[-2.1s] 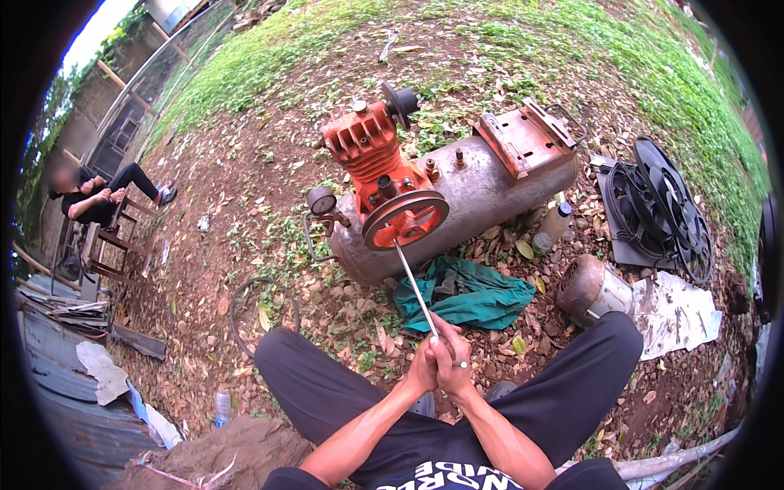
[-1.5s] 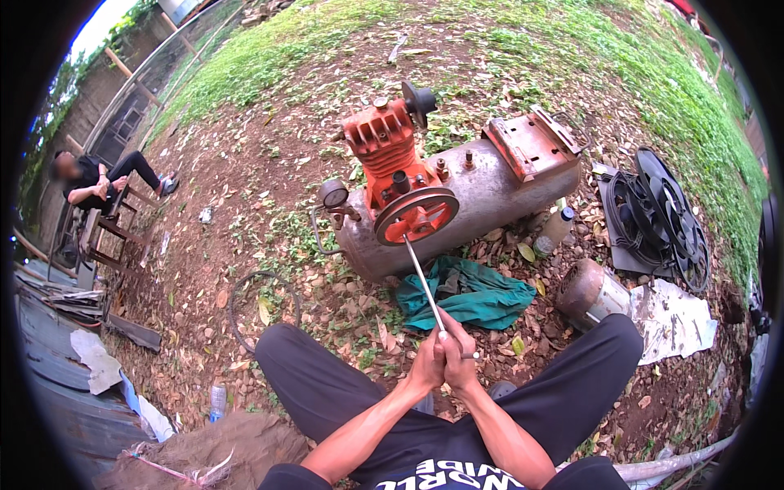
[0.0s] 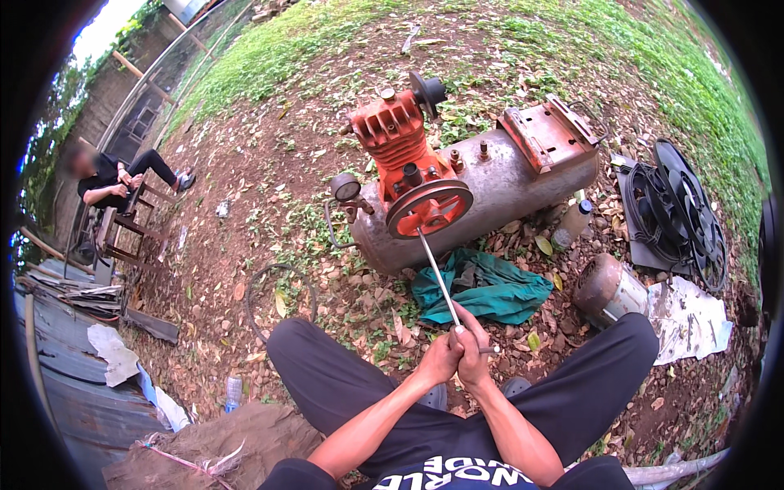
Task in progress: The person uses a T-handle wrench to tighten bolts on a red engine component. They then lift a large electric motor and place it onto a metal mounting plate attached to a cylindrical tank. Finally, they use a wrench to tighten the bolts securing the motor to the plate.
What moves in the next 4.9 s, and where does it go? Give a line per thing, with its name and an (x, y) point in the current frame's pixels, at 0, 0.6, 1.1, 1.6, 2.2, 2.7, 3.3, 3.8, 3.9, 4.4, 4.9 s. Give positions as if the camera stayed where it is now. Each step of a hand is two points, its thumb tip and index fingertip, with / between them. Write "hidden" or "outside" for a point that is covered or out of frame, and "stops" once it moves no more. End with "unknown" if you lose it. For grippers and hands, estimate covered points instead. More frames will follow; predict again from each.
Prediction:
metal T-handle wrench: (442, 287) (442, 287) (447, 298) (449, 288) (450, 293) (444, 294) (441, 296) (455, 294) (462, 300) (593, 321) (706, 316)
left hand: (468, 342)/(464, 342) (449, 324)/(466, 318) (426, 252)/(441, 249) (426, 238)/(436, 233) (425, 237)/(451, 239) (431, 304)/(492, 320) (445, 301)/(491, 337) (459, 290)/(492, 304) (448, 271)/(474, 274) (551, 296)/(555, 310) (554, 290)/(551, 298)
right hand: (461, 329)/(454, 303) (461, 328)/(457, 302) (465, 353)/(468, 322) (459, 337)/(464, 300) (449, 334)/(459, 298) (435, 342)/(455, 301) (430, 360)/(465, 297) (446, 345)/(468, 306) (466, 349)/(480, 319) (637, 316)/(632, 328) (725, 312)/(720, 331)

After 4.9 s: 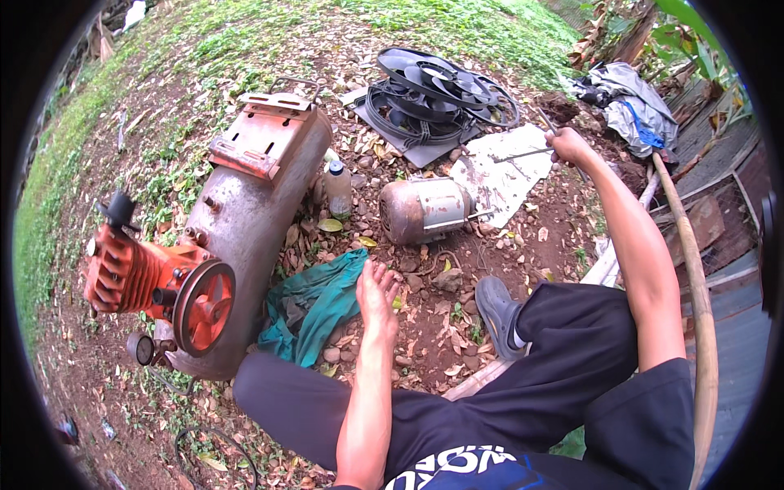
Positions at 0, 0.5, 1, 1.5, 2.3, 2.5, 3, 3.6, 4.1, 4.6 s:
metal T-handle wrench: (527, 153) (506, 180) (495, 180) stops
left hand: (366, 261)/(372, 264) (405, 246)/(392, 247) (414, 264)/(395, 270) (419, 228)/(395, 232) (213, 190)/(212, 183) (223, 170)/(218, 167) (233, 158)/(214, 156) (235, 157)/(215, 159) (307, 124)/(290, 106) (386, 184)/(371, 184)
right hand: (544, 135)/(551, 151) (522, 158)/(527, 168) (520, 163)/(524, 162) (458, 161)/(459, 154) (359, 155)/(364, 140) (288, 174)/(294, 146) (260, 184)/(252, 152) (265, 185)/(255, 153) (326, 149)/(312, 133) (465, 180)/(473, 177)

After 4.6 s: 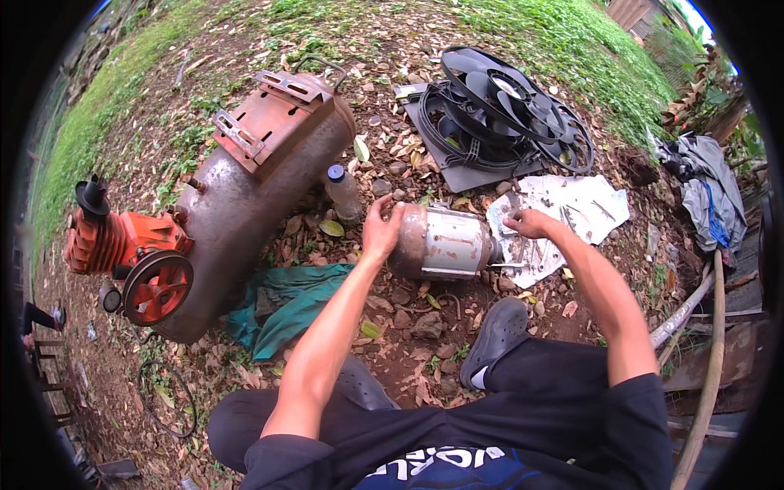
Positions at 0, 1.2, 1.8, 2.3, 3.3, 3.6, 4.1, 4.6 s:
rusty grey electric motor: (439, 243) (438, 263) (448, 304) (476, 375) (262, 169) (263, 153) (257, 163) (257, 158)
left hand: (400, 203)/(388, 197) (393, 215)/(400, 232) (389, 257)/(399, 275) (340, 283)/(361, 316) (237, 102)/(249, 130) (248, 90)/(258, 117) (250, 91)/(257, 116) (252, 81)/(255, 112)
right hand: (502, 223)/(514, 222) (485, 246)/(477, 258) (496, 281)/(488, 290) (548, 315)/(529, 323) (358, 158)/(347, 174) (350, 145)/(340, 156) (345, 163)/(336, 180) (342, 158)/(331, 185)

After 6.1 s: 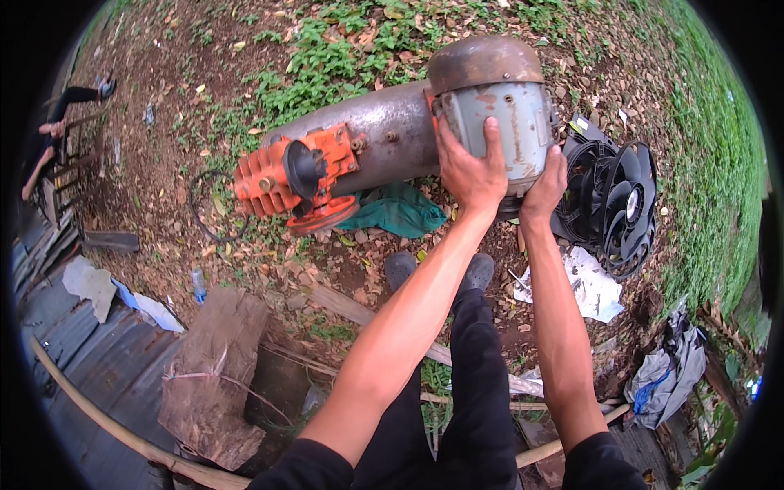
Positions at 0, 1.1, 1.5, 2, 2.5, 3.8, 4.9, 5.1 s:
left hand: (494, 120)/(438, 115) (438, 92)/(432, 83) (434, 82)/(432, 75) (431, 94)/(426, 90) (405, 126)/(397, 131) (422, 51)/(442, 56) stops
right hand: (557, 148)/(542, 146) (570, 127)/(562, 113) (561, 98)/(559, 89) (554, 103)/(553, 98) (534, 146)/(533, 143) (467, 161)/(477, 144) (443, 162)/(455, 145) (433, 163)/(456, 145)

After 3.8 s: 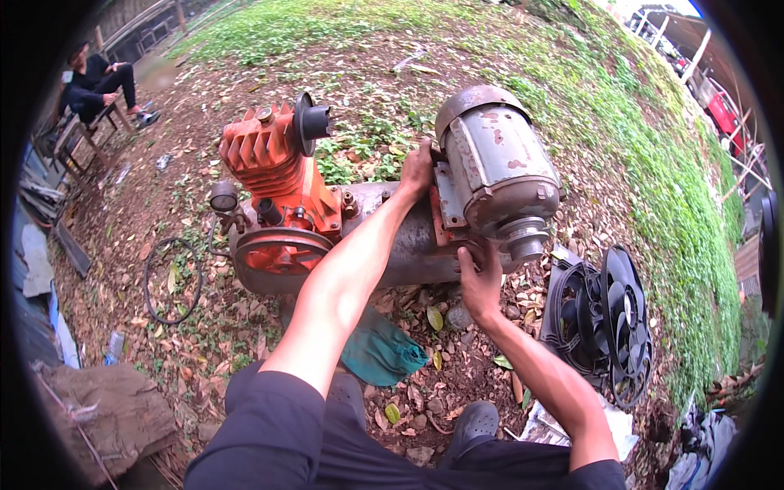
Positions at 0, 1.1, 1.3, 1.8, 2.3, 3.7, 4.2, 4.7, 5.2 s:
left hand: (428, 137)/(441, 157) (429, 137)/(442, 158) (425, 138)/(440, 159) (424, 139)/(438, 161) (421, 140)/(434, 156) (421, 170)/(446, 173) (428, 170)/(451, 170) unknown
right hand: (464, 250)/(474, 236) (440, 241)/(451, 233) (429, 241)/(452, 236) (436, 240)/(438, 236) (439, 241)/(444, 236) (570, 187)/(539, 164) (560, 178)/(543, 159) (537, 176)/(517, 164) (494, 145)/(474, 158)

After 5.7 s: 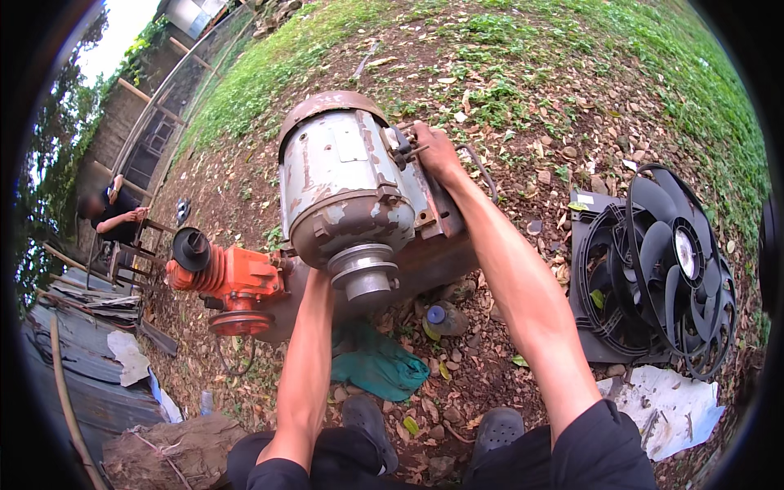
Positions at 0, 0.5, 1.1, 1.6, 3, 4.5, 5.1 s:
right hand: (414, 120)/(410, 142) (397, 140)/(397, 147) (406, 149)/(398, 151) (417, 148)/(417, 157) (610, 299)/(618, 293) (648, 390)/(654, 386) (543, 318)/(545, 312)

